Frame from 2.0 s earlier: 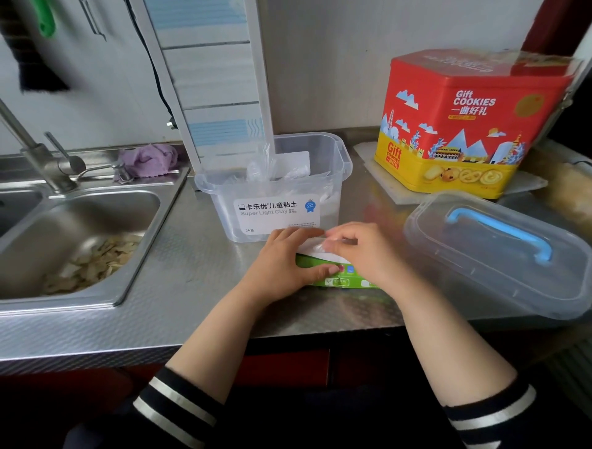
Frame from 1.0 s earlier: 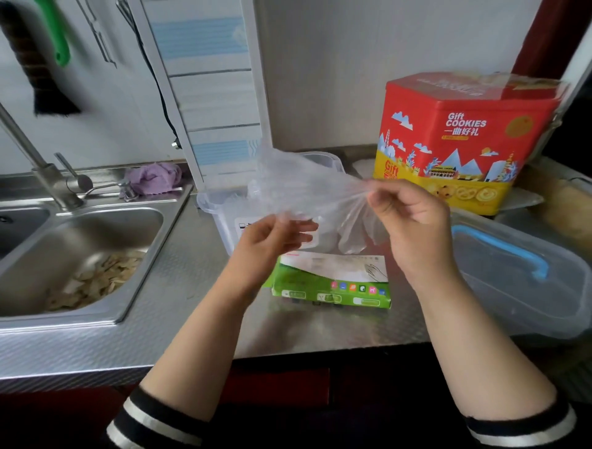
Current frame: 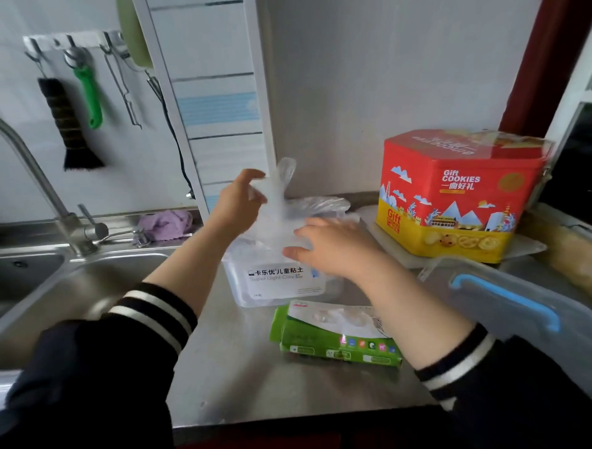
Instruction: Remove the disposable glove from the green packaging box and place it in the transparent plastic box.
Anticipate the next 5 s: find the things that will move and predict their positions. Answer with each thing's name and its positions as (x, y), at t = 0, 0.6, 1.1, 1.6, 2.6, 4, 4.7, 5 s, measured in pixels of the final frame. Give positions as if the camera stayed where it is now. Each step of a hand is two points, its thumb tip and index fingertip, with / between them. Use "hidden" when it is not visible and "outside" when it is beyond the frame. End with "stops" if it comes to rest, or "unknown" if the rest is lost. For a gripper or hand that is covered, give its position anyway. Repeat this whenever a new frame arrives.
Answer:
green glove packaging box: (339, 333) (339, 333) (339, 333) (339, 333) (342, 345) (337, 346) stops
clear disposable glove: (285, 213) (279, 239) (287, 241) hidden hidden hidden hidden hidden
clear disposable glove: hidden hidden hidden hidden hidden (323, 248) (311, 198) (275, 206)
left hand: (255, 196)/(263, 177) (261, 250)/(257, 250) (287, 227)/(281, 251) (303, 252)/(303, 259) (354, 352)/(330, 297) (309, 266)/(334, 278) (265, 196)/(272, 177) (234, 206)/(234, 182)
right hand: (283, 247)/(293, 228) (290, 259)/(293, 253) (319, 255)/(320, 258) (328, 319)/(330, 309) (330, 320)/(332, 329) (362, 252)/(357, 228) (293, 277)/(302, 223) (272, 225)/(278, 213)

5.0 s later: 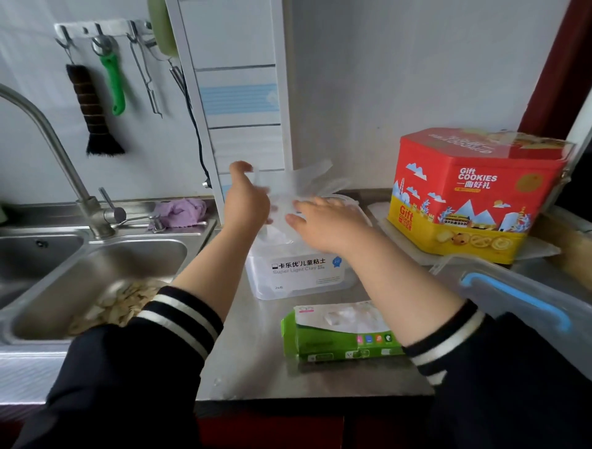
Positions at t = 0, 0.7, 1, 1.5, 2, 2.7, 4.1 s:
green glove packaging box: (344, 331) (344, 331) (344, 331) (359, 335) (359, 338) (359, 339) (353, 341)
clear disposable glove: (291, 196) (304, 228) (318, 233) hidden hidden hidden hidden
left hand: (251, 195)/(253, 171) (284, 254)/(283, 235) (310, 207)/(313, 208) (361, 353)/(342, 295) (360, 355)/(333, 291) (358, 353)/(340, 296) (355, 346)/(345, 295)
right hand: (288, 214)/(294, 203) (327, 203)/(321, 210) (335, 285)/(341, 281) (346, 316)/(346, 321) (335, 291)/(342, 303) (352, 277)/(351, 283) (346, 326)/(340, 293)

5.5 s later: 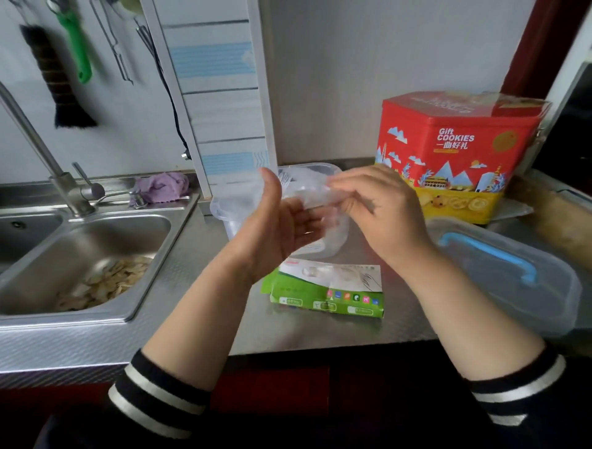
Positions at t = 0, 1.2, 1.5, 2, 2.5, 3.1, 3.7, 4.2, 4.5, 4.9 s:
clear disposable glove: (307, 196) (278, 183) (284, 187) (295, 193) stops
left hand: (275, 167)/(334, 202) (246, 192)/(250, 188) (259, 214)/(257, 202) (292, 217)/(285, 212) (297, 229)/(292, 219) (312, 230)/(309, 215) (347, 285)/(326, 248) (339, 296)/(323, 244) (341, 294)/(325, 249) (335, 290)/(322, 254)
right hand: (336, 191)/(329, 182) (266, 216)/(286, 205) (276, 221)/(287, 200) (309, 251)/(318, 245) (309, 281)/(314, 278) (305, 276)/(320, 275) (323, 262)/(328, 264) (316, 274)/(318, 279) (316, 268)/(317, 272) (345, 228)/(342, 230)

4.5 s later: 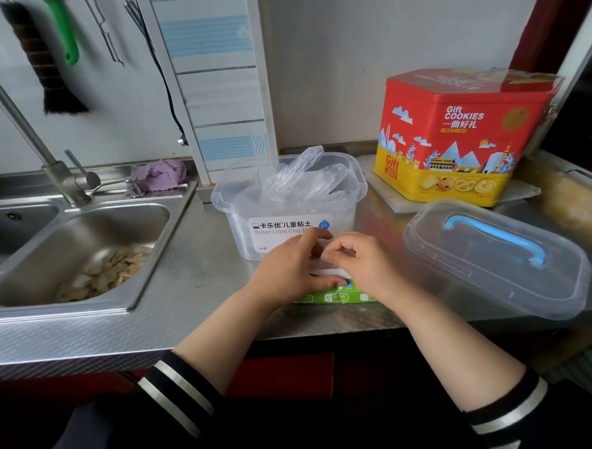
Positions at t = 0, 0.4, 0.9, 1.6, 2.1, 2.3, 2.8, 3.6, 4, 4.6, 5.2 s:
clear disposable glove: hidden (326, 245) (356, 143) (276, 156) (288, 185) (286, 186) (303, 180) hidden hidden hidden hidden
clear disposable glove: hidden hidden hidden hidden hidden hidden hidden hidden (326, 263) (325, 257) (313, 187)
left hand: (346, 280)/(329, 235) (340, 276)/(326, 240) (333, 255)/(331, 247) (258, 144)/(255, 121) (262, 199)/(265, 199) (269, 204)/(273, 193) (334, 214)/(328, 217) (342, 287)/(327, 241) (340, 285)/(328, 247) (338, 284)/(327, 250) (245, 148)/(330, 184)
right hand: (321, 254)/(322, 257) (350, 212)/(347, 214) (399, 116)/(403, 104) (283, 167)/(285, 140) (292, 192)/(309, 218) (295, 183)/(314, 199) (315, 264)/(331, 262) (321, 267)/(327, 270) (323, 246)/(332, 253) (331, 235)/(331, 239) (375, 167)/(374, 149)

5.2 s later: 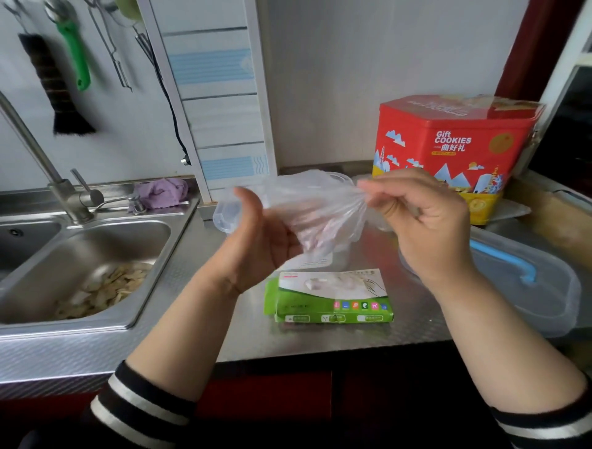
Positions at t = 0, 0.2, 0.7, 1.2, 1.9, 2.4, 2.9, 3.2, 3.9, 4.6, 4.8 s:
green glove packaging box: (331, 296) (331, 296) (331, 296) (331, 296) (331, 296) (336, 301) (334, 302) (334, 303) (328, 304) (331, 314) (331, 308)
clear disposable glove: (310, 208) (315, 201) (298, 186) (291, 205) (300, 202) hidden hidden hidden hidden hidden hidden
left hand: (247, 173)/(326, 205) (302, 170)/(308, 174) (270, 183)/(272, 172) (268, 208)/(279, 207) (318, 250)/(312, 249) (336, 298)/(324, 273) (338, 299)/(323, 277) (337, 299)/(318, 274) (310, 278)/(318, 270) (318, 240)/(329, 249) (311, 233)/(320, 239)
right hand: (368, 190)/(366, 174) (342, 196)/(342, 182) (277, 207)/(290, 212) (274, 232)/(278, 233) (313, 288)/(318, 285) (316, 286)/(324, 287) (323, 263)/(325, 271) (346, 236)/(341, 248) (332, 234)/(331, 240) (312, 318)/(340, 235) (321, 321)/(337, 238)

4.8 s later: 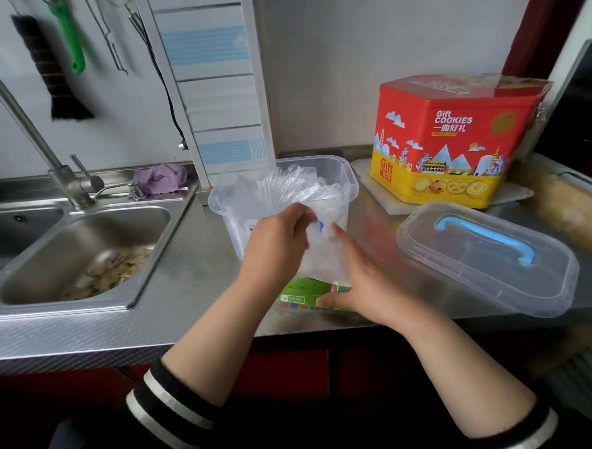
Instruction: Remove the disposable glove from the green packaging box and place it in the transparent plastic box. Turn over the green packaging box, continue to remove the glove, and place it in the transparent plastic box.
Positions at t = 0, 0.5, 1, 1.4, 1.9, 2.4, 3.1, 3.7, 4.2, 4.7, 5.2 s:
green glove packaging box: (326, 290) (332, 282) (349, 278) (349, 278) (349, 278) (349, 278) (349, 278) (349, 279) (357, 268) (366, 242) (355, 250)
transparent plastic box: (284, 208) (284, 208) (284, 208) (284, 208) (284, 208) (284, 208) (284, 205) (280, 204) (284, 206) (271, 232) (263, 233)
clear disposable glove: (322, 252) (321, 235) (298, 197) (302, 143) (291, 177) (286, 189) (296, 184) hidden hidden hidden hidden
left hand: (305, 214)/(314, 220) (303, 201)/(315, 204) (259, 126)/(278, 130) (228, 119)/(227, 97) (227, 162)/(245, 164) (278, 210)/(262, 202) (305, 203)/(293, 211) (283, 201)/(283, 197) (276, 185)/(273, 208) (237, 205)/(233, 212) (226, 170)/(227, 161)
right hand: (315, 302)/(332, 220) (330, 297)/(334, 221) (356, 236)/(346, 203) (377, 141)/(386, 108) (354, 149)/(328, 133) (292, 215)/(303, 199) (309, 245)/(327, 251) (334, 274)/(330, 263) (364, 293)/(331, 245) (332, 232)/(351, 211) (335, 231)/(342, 228)

